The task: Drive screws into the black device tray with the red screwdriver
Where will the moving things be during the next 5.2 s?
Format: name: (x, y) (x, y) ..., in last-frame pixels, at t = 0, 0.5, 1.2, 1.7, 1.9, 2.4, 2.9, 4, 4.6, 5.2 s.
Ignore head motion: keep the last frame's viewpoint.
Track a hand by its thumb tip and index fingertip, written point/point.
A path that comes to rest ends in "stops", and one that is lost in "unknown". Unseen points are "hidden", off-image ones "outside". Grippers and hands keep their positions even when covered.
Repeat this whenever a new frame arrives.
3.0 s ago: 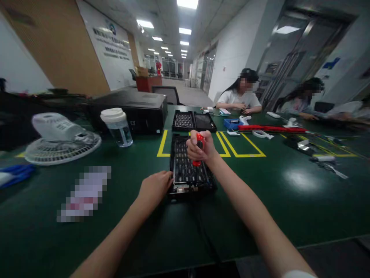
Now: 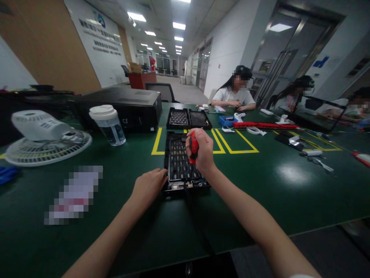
red and black screwdriver: (193, 149) (191, 150) (192, 147) (197, 144) (200, 141) (201, 141) (197, 145) (196, 146) stops
right hand: (197, 130)/(190, 136) (196, 129)/(190, 135) (196, 129)/(191, 133) (196, 131)/(191, 131) (197, 131)/(194, 131) (199, 131)/(198, 132) (207, 131)/(199, 131) (199, 126)/(196, 131) (194, 127)/(195, 137) (195, 133)/(193, 143)

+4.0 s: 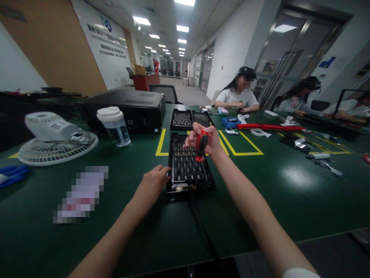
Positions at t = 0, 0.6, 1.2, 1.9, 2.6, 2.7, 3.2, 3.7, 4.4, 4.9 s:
right hand: (204, 128)/(201, 134) (199, 129)/(200, 139) (200, 135)/(199, 145) (199, 133)/(199, 142) (198, 132)/(196, 140) (199, 132)/(197, 140) (198, 133)/(195, 141) (197, 132)/(194, 141) (201, 130)/(197, 139) (197, 130)/(193, 136)

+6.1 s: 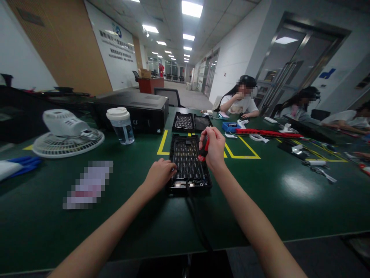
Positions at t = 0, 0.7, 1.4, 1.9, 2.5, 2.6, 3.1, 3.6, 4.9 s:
red and black screwdriver: (204, 149) (208, 146) (211, 144) (214, 143) (223, 142) (223, 142) (223, 142) (222, 144) (215, 147)
left hand: (175, 171)/(176, 170) (178, 170)/(179, 169) (182, 167)/(183, 167) (186, 175)/(187, 172) (184, 175)/(185, 172) (184, 176)/(186, 172) (184, 175)/(186, 172) (185, 176)/(187, 174) (171, 164)/(172, 161)
right hand: (207, 128)/(204, 135) (213, 126)/(210, 132) (217, 123)/(213, 130) (223, 121)/(219, 129) (242, 117)/(233, 128) (241, 118)/(232, 128) (242, 118)/(232, 129) (243, 121)/(234, 133) (236, 123)/(225, 136)

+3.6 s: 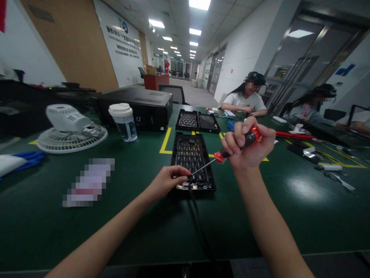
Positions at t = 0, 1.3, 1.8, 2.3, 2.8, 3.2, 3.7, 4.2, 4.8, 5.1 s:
red and black screwdriver: (234, 147) (226, 151) (208, 152) (199, 155) (195, 155) (192, 156) (184, 154) (181, 153) stops
left hand: (189, 179)/(190, 176) (174, 165)/(175, 161) (173, 172)/(171, 170) stops
right hand: (262, 121)/(250, 135) (254, 122)/(238, 138) (219, 133)/(212, 142) (208, 136)/(201, 144) (202, 137)/(197, 145) (197, 138)/(190, 146) (186, 135)/(180, 144) (180, 133)/(176, 143) (180, 133)/(176, 142) (181, 131)/(174, 140)

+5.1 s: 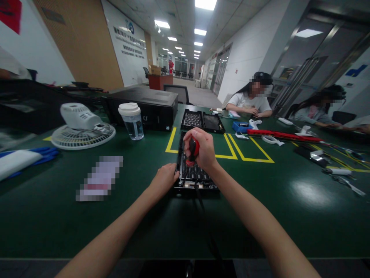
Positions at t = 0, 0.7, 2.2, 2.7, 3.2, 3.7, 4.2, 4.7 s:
right hand: (192, 131)/(186, 140) (182, 132)/(178, 137) (195, 134)/(186, 138) (194, 136)/(189, 138) (192, 137)/(192, 138) (188, 138)/(192, 141) (188, 135)/(196, 141) (191, 134)/(200, 140)

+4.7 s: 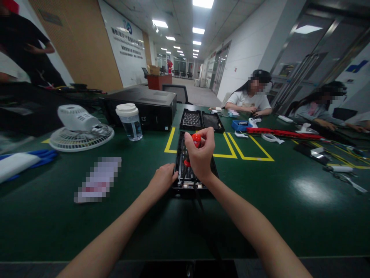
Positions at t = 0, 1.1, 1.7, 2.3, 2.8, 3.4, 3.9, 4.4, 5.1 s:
right hand: (187, 134)/(196, 140) (193, 130)/(182, 138) (194, 130)/(184, 138) (191, 133)/(183, 139) (189, 135)/(184, 139) (184, 136)/(186, 140) (184, 135)/(192, 140) (182, 134)/(191, 142) (184, 134)/(191, 138)

